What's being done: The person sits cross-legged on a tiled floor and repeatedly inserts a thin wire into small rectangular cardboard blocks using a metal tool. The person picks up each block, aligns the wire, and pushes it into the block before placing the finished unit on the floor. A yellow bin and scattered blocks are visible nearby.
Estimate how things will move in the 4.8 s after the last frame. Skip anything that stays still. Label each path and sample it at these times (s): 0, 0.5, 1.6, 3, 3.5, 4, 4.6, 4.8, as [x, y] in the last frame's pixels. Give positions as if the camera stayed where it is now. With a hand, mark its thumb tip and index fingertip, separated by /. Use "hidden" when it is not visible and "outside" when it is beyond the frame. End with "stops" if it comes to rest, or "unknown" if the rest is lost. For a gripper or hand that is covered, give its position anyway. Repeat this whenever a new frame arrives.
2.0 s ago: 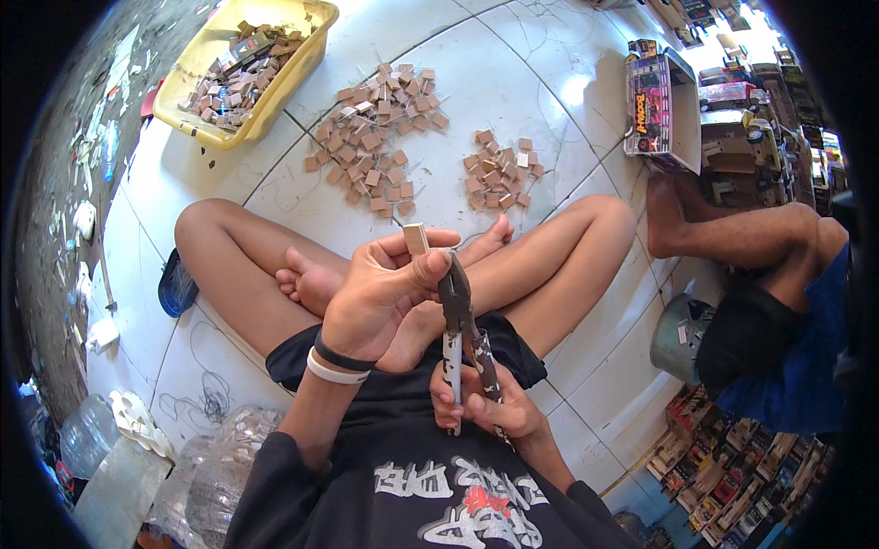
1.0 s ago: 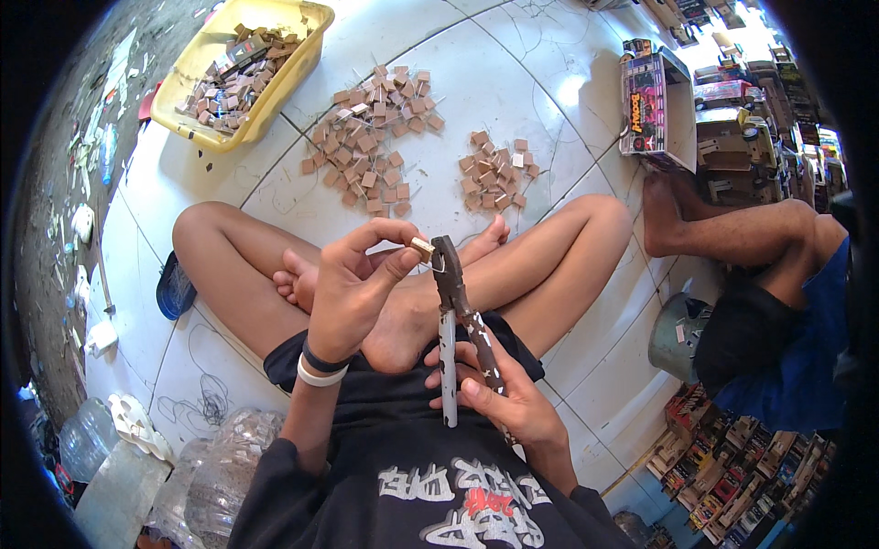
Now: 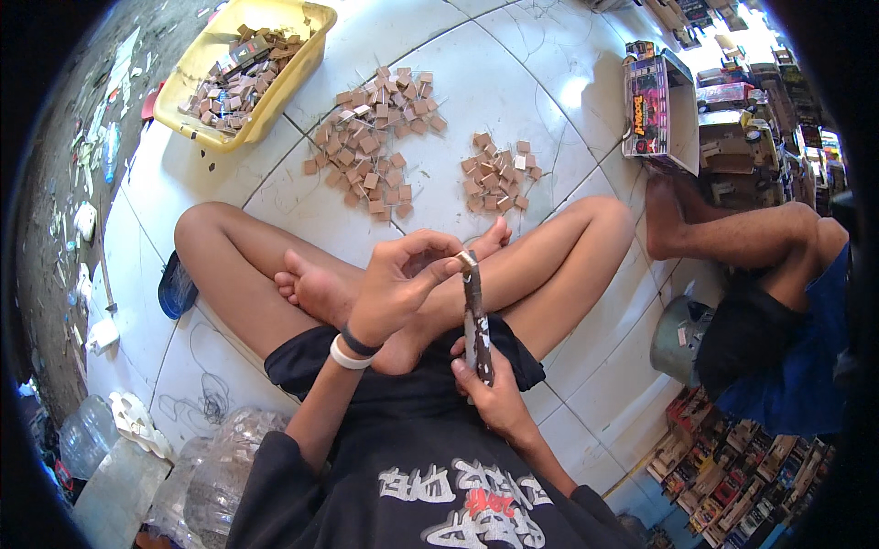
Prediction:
metal pliers with worn handles: [475, 318] [513, 316] [474, 307] [470, 306] [466, 314] [449, 305] [464, 315] [459, 314]
small brown block with wire: hidden hidden [431, 239] [426, 238] [429, 236] [416, 237] [398, 227] [396, 224]
left hand: [456, 263]/[458, 250] [407, 175]/[415, 160] [430, 244]/[432, 225] [426, 244]/[427, 227] [431, 247]/[426, 221] [415, 244]/[409, 218] [403, 237]/[403, 216] [403, 236]/[403, 214]
right hand: [452, 364]/[452, 354] [490, 341]/[489, 319] [451, 366]/[473, 296] [448, 366]/[467, 301] [446, 379]/[447, 319] [450, 355]/[474, 283] [457, 362]/[474, 291] [452, 366]/[467, 293]

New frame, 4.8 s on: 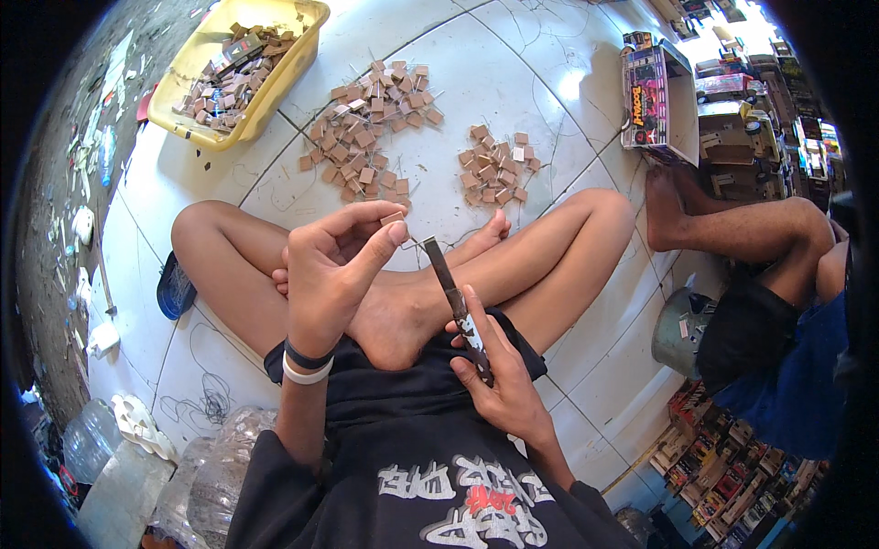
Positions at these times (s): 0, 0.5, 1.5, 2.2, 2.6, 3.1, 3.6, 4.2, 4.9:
metal pliers with worn handles: [459, 309] [462, 310] [454, 313] [453, 319] [451, 318] [450, 324] [454, 338] [453, 320] [463, 325]
small brown block with wire: [393, 218] [395, 224] [392, 227] [395, 237] [391, 238] [386, 244] [409, 241] [420, 248] [442, 270]
left hand: [400, 230]/[400, 208] [403, 233]/[401, 213] [398, 238]/[397, 217] [415, 253]/[404, 221] [412, 254]/[396, 224] [418, 256]/[418, 226] [393, 246]/[409, 223] [409, 254]/[415, 231] [434, 270]/[444, 248]
right hand: [452, 361]/[467, 287] [454, 361]/[469, 286] [449, 364]/[463, 289] [441, 367]/[461, 295] [441, 368]/[460, 296] [439, 377]/[451, 306] [463, 402]/[427, 366] [450, 384]/[438, 322] [434, 371]/[438, 356]

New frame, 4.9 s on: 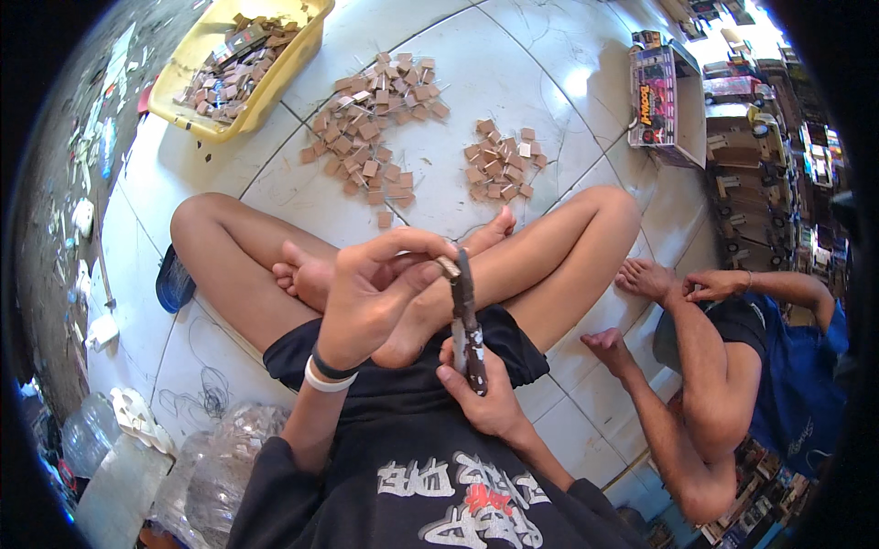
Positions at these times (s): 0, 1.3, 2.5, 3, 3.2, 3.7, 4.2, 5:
metal pliers with worn handles: [466, 323] [510, 295] [472, 298] [470, 298] [469, 298] [469, 297] [452, 297] [468, 296]
small brown block with wire: [448, 268] [451, 178] stops
small brown block with wire: hidden [411, 181] [431, 236] [427, 237] [428, 238] [431, 235] [426, 230] [402, 212]
left hand: [438, 267]/[449, 244] [416, 188]/[411, 180] [431, 242]/[439, 227] [430, 244]/[435, 229] [431, 243]/[437, 229] [429, 240]/[438, 225] [428, 233]/[430, 209] [394, 211]/[407, 214]
right hand: [436, 369]/[440, 353] [487, 324]/[492, 298] [460, 349]/[476, 294] unknown

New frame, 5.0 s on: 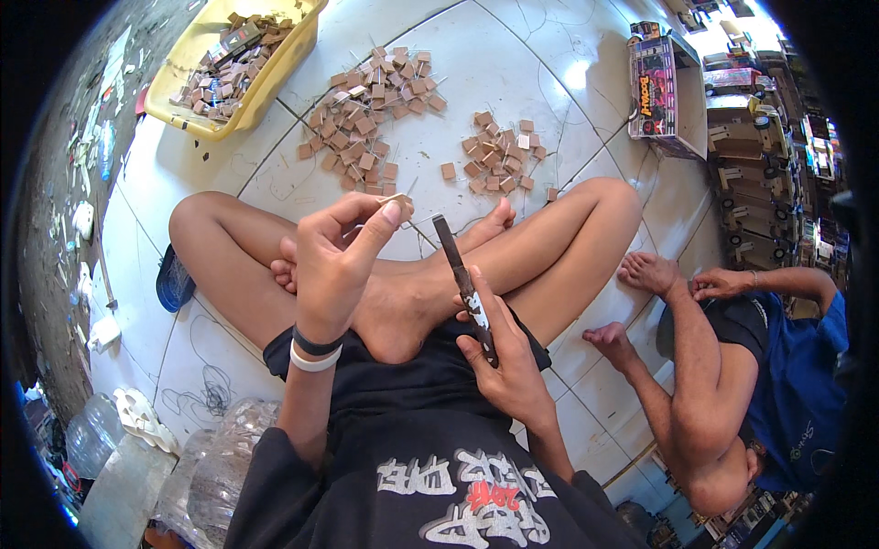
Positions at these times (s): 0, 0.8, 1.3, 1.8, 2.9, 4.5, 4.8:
metal pliers with worn handles: [467, 290] [460, 300] [456, 310] [454, 314] [456, 303] [505, 290] [495, 289]
small brown block with wire: [398, 206] [395, 209] [397, 218] [395, 213] [427, 235] hidden hidden
left hand: [390, 205]/[404, 208] [393, 216]/[405, 209] [413, 229]/[428, 213] [380, 216]/[397, 205] [421, 245]/[427, 225] [394, 207]/[396, 187] [403, 203]/[404, 188]
right hand: [458, 339]/[474, 267] [447, 342]/[468, 274] [447, 372]/[444, 300] [457, 369]/[437, 313] [437, 368]/[426, 343] [485, 313]/[483, 293] [475, 317]/[472, 304]

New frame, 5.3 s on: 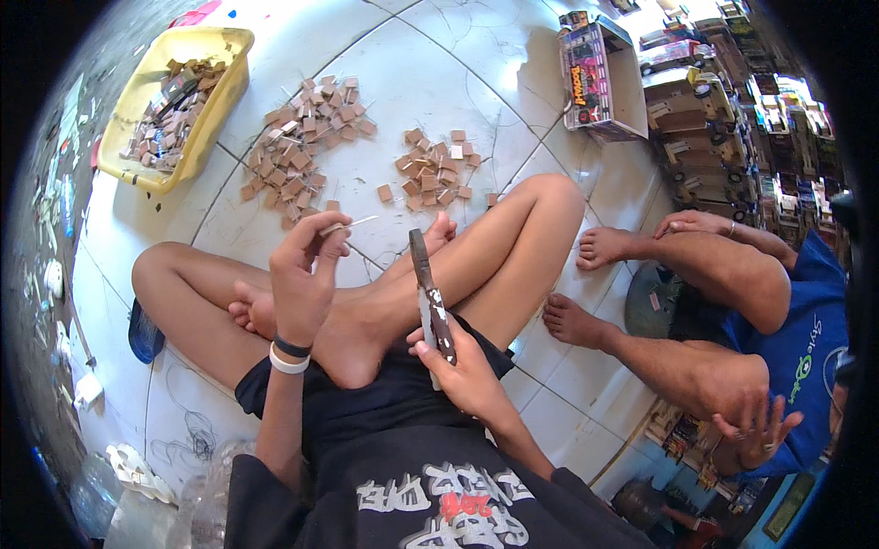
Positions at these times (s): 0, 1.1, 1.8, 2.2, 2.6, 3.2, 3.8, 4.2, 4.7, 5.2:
metal pliers with worn handles: [430, 299] [416, 309] [392, 308] [415, 294] [407, 312] [403, 309] [399, 313] [396, 313] [397, 314] [394, 335]
small brown block with wire: [334, 231] [363, 251] [350, 249] [327, 229] [331, 239] [329, 242] [326, 245] [325, 248] [323, 250] [328, 257]
left hand: [342, 235]/[344, 219] [366, 252]/[368, 237] [355, 255]/[346, 234] [329, 237]/[326, 224] [332, 245]/[336, 238] [329, 246]/[336, 240] [321, 251]/[330, 241] [343, 257]/[333, 236] [338, 259]/[332, 236] [335, 269]/[355, 246]
right hand: [418, 343]/[417, 326] [410, 362]/[410, 315] [404, 349]/[404, 280] [403, 347]/[417, 278] [406, 360]/[409, 289] [402, 358]/[407, 287] [395, 360]/[402, 287] [396, 357]/[402, 287] [399, 357]/[401, 288] [401, 401]/[372, 349]

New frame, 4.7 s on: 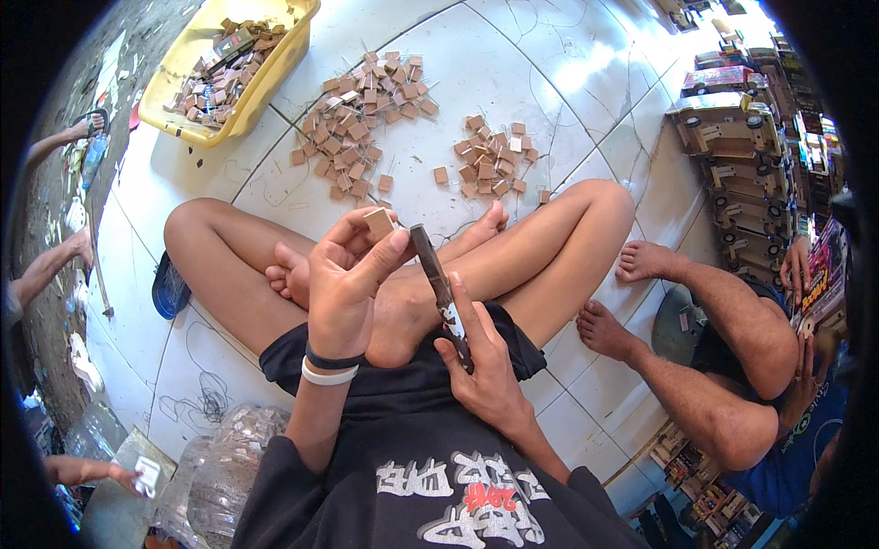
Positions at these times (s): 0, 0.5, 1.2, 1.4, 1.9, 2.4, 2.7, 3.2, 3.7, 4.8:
metal pliers with worn handles: [444, 298] [440, 319] [455, 303] [453, 304] [451, 306] [470, 291] [516, 281] [503, 276] [480, 280] [462, 287]
small brown block with wire: [379, 222] [386, 231] [398, 231] [405, 239] [409, 245] [429, 254] [475, 212] hidden hidden hidden
small brown block with wire: hidden hidden hidden hidden hidden hidden hidden [402, 168] [408, 218] [415, 227]
left hand: [395, 234]/[390, 210] [393, 243]/[414, 223] [398, 243]/[397, 215] [406, 250]/[406, 222] [406, 254]/[408, 228] [427, 258]/[432, 237] [449, 222]/[442, 197] [401, 186]/[407, 177] [410, 222]/[417, 208] [413, 233]/[423, 218]
right hand: [438, 342]/[453, 272] [440, 387]/[415, 330] [449, 358]/[442, 303] [450, 366]/[436, 309] [444, 370]/[427, 329] [454, 336]/[457, 332] [495, 307]/[497, 285] [489, 306]/[491, 281] [467, 330]/[469, 298] [454, 338]/[464, 286]

